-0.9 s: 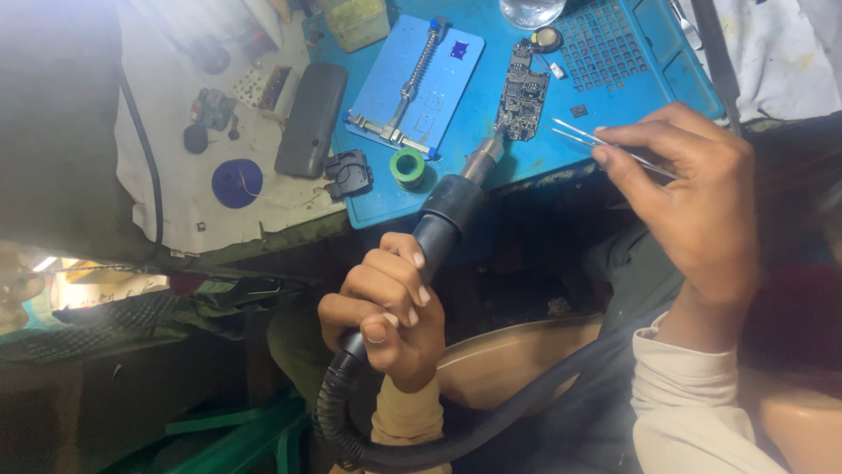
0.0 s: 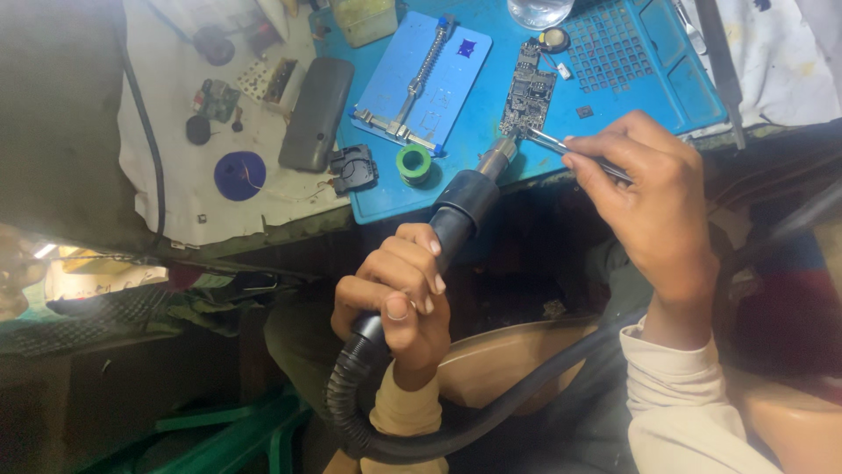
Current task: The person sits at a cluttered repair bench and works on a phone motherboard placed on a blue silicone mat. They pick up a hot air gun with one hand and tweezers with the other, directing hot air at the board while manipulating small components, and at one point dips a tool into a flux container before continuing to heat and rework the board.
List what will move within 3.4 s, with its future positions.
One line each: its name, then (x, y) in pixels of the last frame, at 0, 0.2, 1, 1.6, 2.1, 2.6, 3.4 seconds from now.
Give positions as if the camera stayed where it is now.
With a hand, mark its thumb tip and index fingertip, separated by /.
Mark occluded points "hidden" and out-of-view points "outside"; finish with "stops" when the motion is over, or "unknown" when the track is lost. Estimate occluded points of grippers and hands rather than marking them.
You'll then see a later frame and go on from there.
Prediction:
metal tweezers: (578, 154) (577, 152) (573, 159) (575, 158) (574, 159) (595, 142) (639, 130)
right hand: (569, 161)/(571, 143) (569, 161)/(571, 139) (566, 164)/(567, 145) (567, 165)/(568, 146) (564, 165)/(566, 147) (582, 148)/(584, 135) (641, 125)/(649, 114)

